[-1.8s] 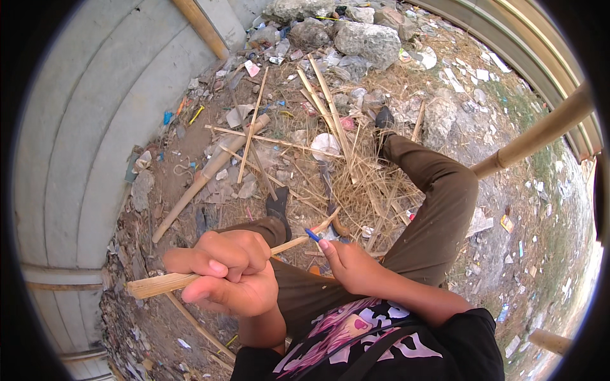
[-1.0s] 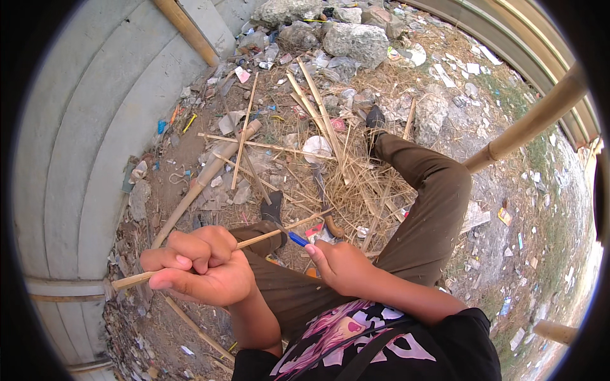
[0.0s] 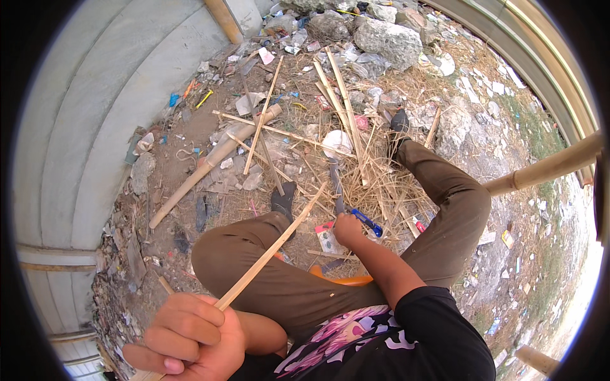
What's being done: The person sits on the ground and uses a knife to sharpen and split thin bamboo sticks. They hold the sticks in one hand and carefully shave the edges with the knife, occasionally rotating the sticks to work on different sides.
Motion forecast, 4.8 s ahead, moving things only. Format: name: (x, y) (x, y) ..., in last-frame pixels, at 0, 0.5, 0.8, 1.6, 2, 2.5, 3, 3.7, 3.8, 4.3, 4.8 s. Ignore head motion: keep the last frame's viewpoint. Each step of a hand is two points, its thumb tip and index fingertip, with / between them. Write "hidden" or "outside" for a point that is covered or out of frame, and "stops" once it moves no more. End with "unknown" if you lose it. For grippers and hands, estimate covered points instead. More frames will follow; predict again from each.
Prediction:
long thin bamboo strip: (267, 255) (263, 246) (288, 242) (294, 234) (295, 231) (292, 229) (289, 226) (281, 225) (273, 225) (269, 222) (267, 221)
machete with wooden handle: (337, 193) (347, 177) (329, 199) (302, 201) (306, 193) (338, 191) (351, 186) (317, 193) (312, 168) (310, 161) (318, 176)
left hand: outside/(174, 361) (161, 312)/(203, 272) (185, 322)/(224, 268) (197, 311)/(229, 264) (195, 311)/(233, 267) (186, 313)/(224, 264) (174, 306)/(214, 261) (156, 291)/(200, 254) (152, 286)/(196, 254) (147, 284)/(198, 256) (152, 299)/(201, 260)
right hand: (338, 227)/(344, 220) (351, 202)/(359, 213) (338, 249)/(348, 254) (336, 251)/(340, 248) (339, 245)/(343, 244) (354, 247)/(363, 255) (347, 244)/(353, 248) (341, 231)/(347, 233) (339, 221)/(345, 223) (337, 211)/(343, 211) (338, 216)/(346, 221)

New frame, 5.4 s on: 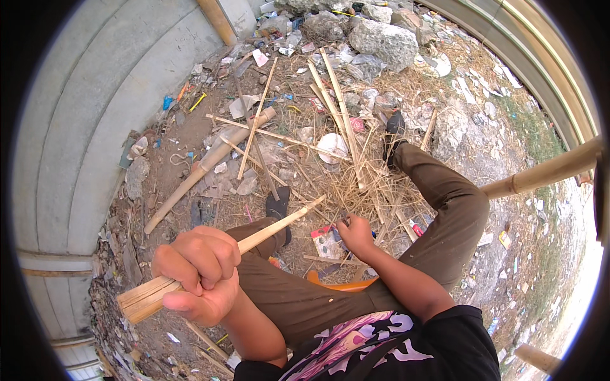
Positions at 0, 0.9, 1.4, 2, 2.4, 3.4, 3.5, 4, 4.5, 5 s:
long thin bamboo strip: (259, 236) (262, 231) (256, 253) (173, 312) outside (353, 189) (347, 213) (362, 220) (353, 207) (375, 214)
blue utility knife: (371, 232) (371, 232) (371, 232) (346, 246) (328, 247) (414, 309) (403, 377) outside outside (456, 151)
machete with wooden handle: (324, 194) (309, 210) (345, 220) (342, 233) (342, 233) hidden hidden hidden hidden hidden
left hand: (161, 312)/(193, 284) (127, 303)/(177, 268) (119, 360)/(157, 326) unknown
right hand: (338, 222)/(344, 225) (321, 237)/(325, 237) (353, 249)/(358, 245) (353, 223)/(355, 219) (313, 175)/(313, 181) (337, 204)/(357, 209) (342, 239)/(358, 234) (370, 265)/(380, 248) (362, 263)/(388, 245) (427, 133)/(436, 143)

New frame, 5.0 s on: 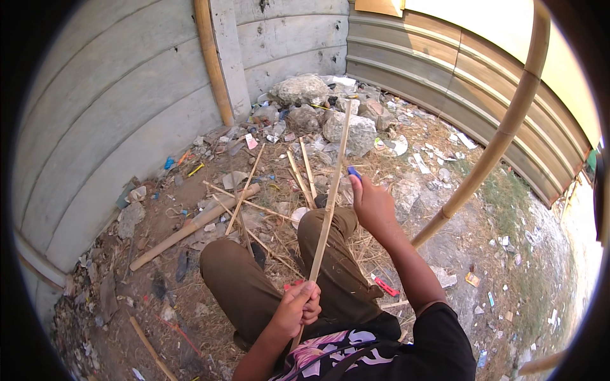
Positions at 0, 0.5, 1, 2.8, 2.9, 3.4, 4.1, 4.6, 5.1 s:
long thin bamboo strip: (324, 233) (327, 251) (315, 283) (316, 292) (316, 293) (314, 288) (300, 284) (317, 287) (318, 289)
blue utility knife: (356, 175) (367, 217) (335, 265) (338, 277) (337, 277) (332, 267) (368, 207) (346, 269) (341, 277)
left hand: (312, 284)/(315, 300) (307, 298)/(308, 312) (295, 327)/(294, 342) (292, 337)/(285, 353) (291, 338)/(284, 354) (288, 339)/(282, 356) (282, 339)/(283, 355) (303, 325)/(306, 339) (305, 331)/(302, 343)
right hand: (357, 182)/(368, 191) (365, 221)/(370, 228) (335, 272)/(351, 270) (337, 282)/(353, 279) (337, 283)/(353, 280) (331, 274)/(349, 274) (367, 209)/(370, 224) (345, 273)/(360, 273) (340, 282)/(358, 280)

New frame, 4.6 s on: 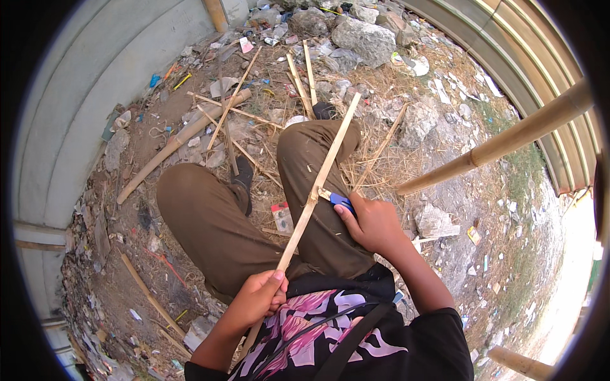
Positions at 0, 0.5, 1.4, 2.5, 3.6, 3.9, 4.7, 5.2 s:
long thin bamboo strip: (301, 224) (303, 226) (303, 223) (304, 221) (302, 211) (302, 208) (304, 217) (305, 211)
blue utility knife: (341, 202) (333, 213) (333, 191) (335, 190) (331, 164) (329, 160) (334, 185) (343, 143)
left hand: (281, 272)/(283, 290) (282, 282)/(278, 294) (285, 285)/(278, 292) (288, 274)/(285, 284) (282, 272)/(284, 291) (281, 270)/(283, 289) (285, 275)/(284, 289) (284, 274)/(284, 287)
right hand: (339, 208)/(358, 209) (332, 220)/(354, 219) (342, 184)/(363, 192) (332, 196)/(354, 197) (329, 172)/(350, 175) (330, 162)/(352, 166) (329, 194)/(351, 194) (342, 150)/(358, 156)

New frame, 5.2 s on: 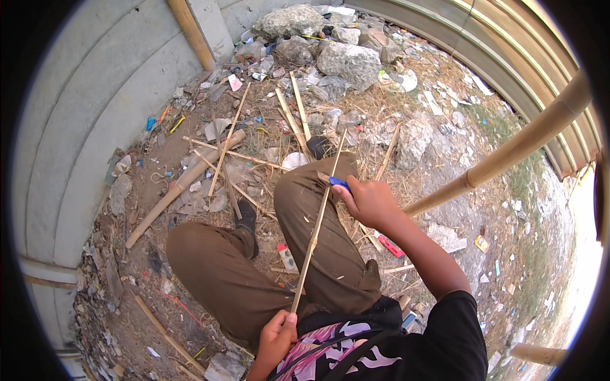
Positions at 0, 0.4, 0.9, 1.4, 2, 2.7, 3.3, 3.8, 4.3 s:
blue utility knife: (339, 184) (342, 188) (338, 197) (348, 154) (351, 141) (330, 244) (353, 184) (332, 225) (336, 213)
right hand: (338, 191)/(355, 194) (340, 193)/(358, 197) (336, 202)/(353, 203) (344, 161)/(359, 170) (349, 146)/(359, 156) (329, 249)/(350, 244) (349, 191)/(367, 198) (330, 231)/(350, 230) (332, 217)/(353, 216)

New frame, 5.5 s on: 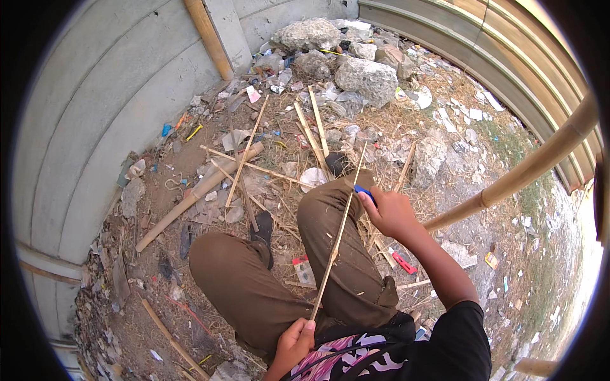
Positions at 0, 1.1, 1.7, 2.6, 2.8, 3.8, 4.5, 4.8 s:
long thin bamboo strip: (332, 261) (319, 248) (324, 236) (344, 233) (342, 240) (338, 244) (336, 245) (335, 240)
blue utility knife: (363, 192) (372, 183) (372, 179) (354, 241) (352, 261) (349, 266) (352, 223) (348, 216)
left hand: (312, 322)/(313, 336) (291, 311)/(304, 327) (310, 253)/(332, 263) (327, 292)/(334, 302) (326, 292)/(334, 302) (320, 295)/(324, 315) stops
right hand: (364, 195)/(378, 203) (375, 165)/(361, 192) (347, 178)/(353, 182) (357, 250)/(370, 245) (355, 268)/(369, 260) (349, 274)/(369, 271) (352, 233)/(370, 234) (348, 223)/(366, 224)

